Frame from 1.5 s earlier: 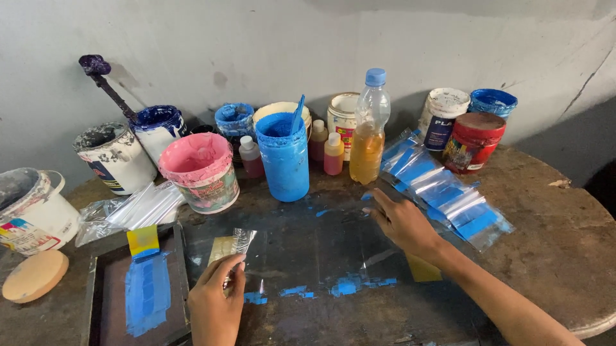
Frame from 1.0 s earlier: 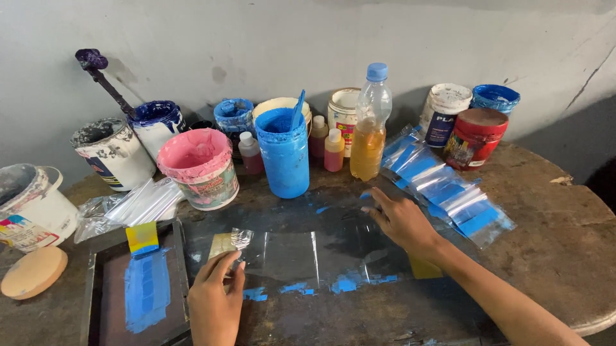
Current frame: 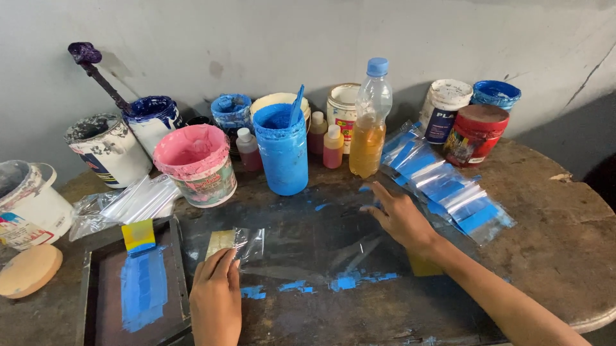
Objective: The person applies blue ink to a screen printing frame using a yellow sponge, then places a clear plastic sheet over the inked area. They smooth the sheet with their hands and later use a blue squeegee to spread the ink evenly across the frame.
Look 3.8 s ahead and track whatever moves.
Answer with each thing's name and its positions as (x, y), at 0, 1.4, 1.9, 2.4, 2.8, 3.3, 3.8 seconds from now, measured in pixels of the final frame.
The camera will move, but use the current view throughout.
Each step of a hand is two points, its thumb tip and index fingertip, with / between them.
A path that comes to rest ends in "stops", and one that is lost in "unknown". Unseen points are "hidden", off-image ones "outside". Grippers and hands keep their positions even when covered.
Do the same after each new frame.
left hand: (234, 265)/(232, 250) (236, 267)/(233, 251) (235, 265)/(229, 249) (278, 270)/(270, 252) (274, 266)/(253, 249) (277, 265)/(252, 241) (293, 282)/(281, 255)
right hand: (365, 213)/(364, 187) (363, 214)/(364, 185) (369, 209)/(374, 181) (370, 215)/(351, 195) (385, 213)/(355, 191) (393, 221)/(362, 190) (359, 219)/(343, 205)

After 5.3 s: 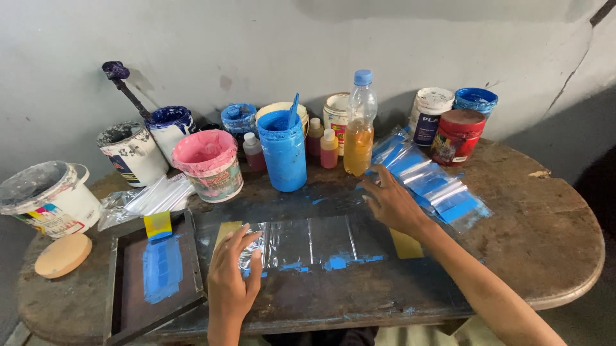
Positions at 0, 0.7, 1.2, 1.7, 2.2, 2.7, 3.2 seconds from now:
small yellow squeegee: (158, 226) (158, 226) (158, 226) (158, 226) (158, 226) (153, 229) (141, 219)
left hand: (258, 252)/(247, 228) (249, 252)/(242, 231) (236, 247)/(228, 231) (237, 247)/(230, 229) (149, 297)/(136, 296) (149, 327)/(130, 328) (130, 344)/(112, 345)
right hand: (365, 201)/(360, 183) (374, 194)/(367, 177) (372, 199)/(368, 188) (370, 202)/(366, 188) (374, 195)/(366, 182) (383, 189)/(369, 170) (388, 181)/(385, 173)

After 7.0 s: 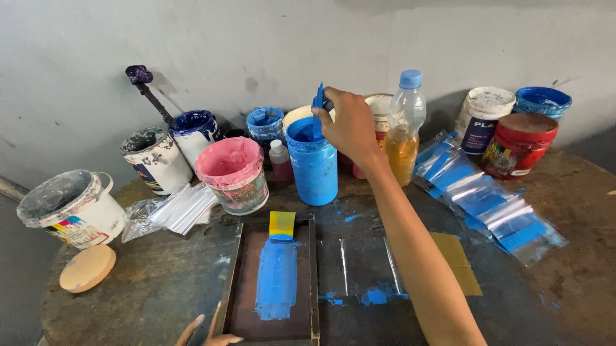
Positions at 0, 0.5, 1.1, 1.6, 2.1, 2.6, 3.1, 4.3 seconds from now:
long blue ink stirring stick: (318, 113) (315, 113) (316, 113) (319, 117) (324, 113) (336, 109) (397, 75) (265, 189)
right hand: (315, 111)/(320, 101) (314, 113)/(318, 105) (310, 108)/(323, 115) (315, 114)/(324, 118) (318, 104)/(324, 106) (348, 77)/(346, 82) (443, 39)/(445, 65) (256, 154)/(263, 159)

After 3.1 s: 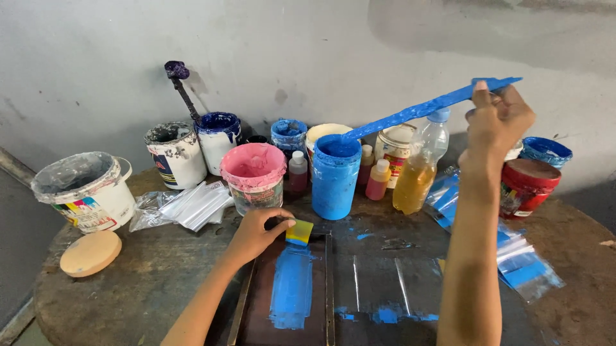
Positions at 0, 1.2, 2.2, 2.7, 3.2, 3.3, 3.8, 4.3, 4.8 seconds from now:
long blue ink stirring stick: (428, 108) (293, 196) stops
right hand: (479, 83)/(481, 105) (297, 160)/(303, 166) (296, 161)/(304, 167) (298, 159)/(304, 167) (296, 160)/(306, 169) (295, 162)/(304, 170) (298, 159)/(308, 165) (296, 162)/(305, 168) (297, 164)/(304, 169)

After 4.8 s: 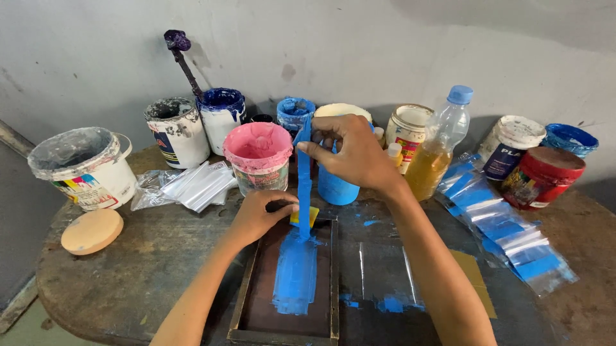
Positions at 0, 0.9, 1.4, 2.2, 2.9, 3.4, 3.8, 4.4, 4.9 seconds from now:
long blue ink stirring stick: (304, 178) (299, 179) (299, 179) (301, 177) (426, 94) (392, 101) (356, 114) stops
right hand: (305, 145)/(313, 150) (300, 144)/(309, 152) (301, 143)/(310, 153) (303, 142)/(312, 150) (477, 58)/(478, 75) (415, 73)/(415, 75) (354, 112)/(363, 120) (324, 129)/(326, 102) (310, 210)/(313, 189)

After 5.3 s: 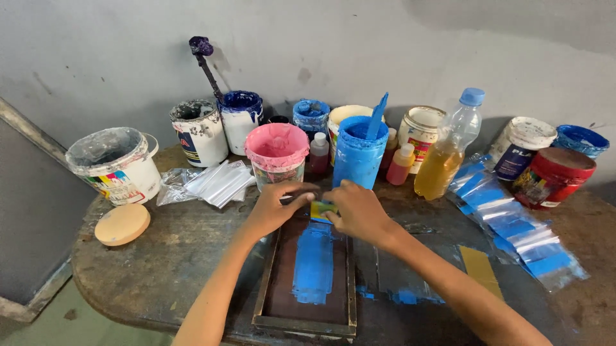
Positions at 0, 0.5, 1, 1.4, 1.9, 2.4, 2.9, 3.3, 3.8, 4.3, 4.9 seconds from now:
small yellow squeegee: (322, 211) (318, 216) (317, 220) (316, 222) (316, 221) (316, 221) (316, 223) (314, 224) stops
left hand: (314, 194)/(320, 188) (302, 205)/(305, 202) (301, 208)/(305, 205) (299, 214)/(295, 204) (353, 307)/(278, 240) (360, 314)/(279, 245) stops
right hand: (327, 216)/(324, 202) (324, 218)/(325, 212) (322, 223)/(323, 218) (324, 225)/(330, 223) (334, 229)/(339, 231) (335, 225)/(339, 228) (335, 228)/(339, 233) (332, 228)/(337, 234) (336, 233)/(336, 237) (332, 231)/(331, 237) (335, 234)/(338, 238)

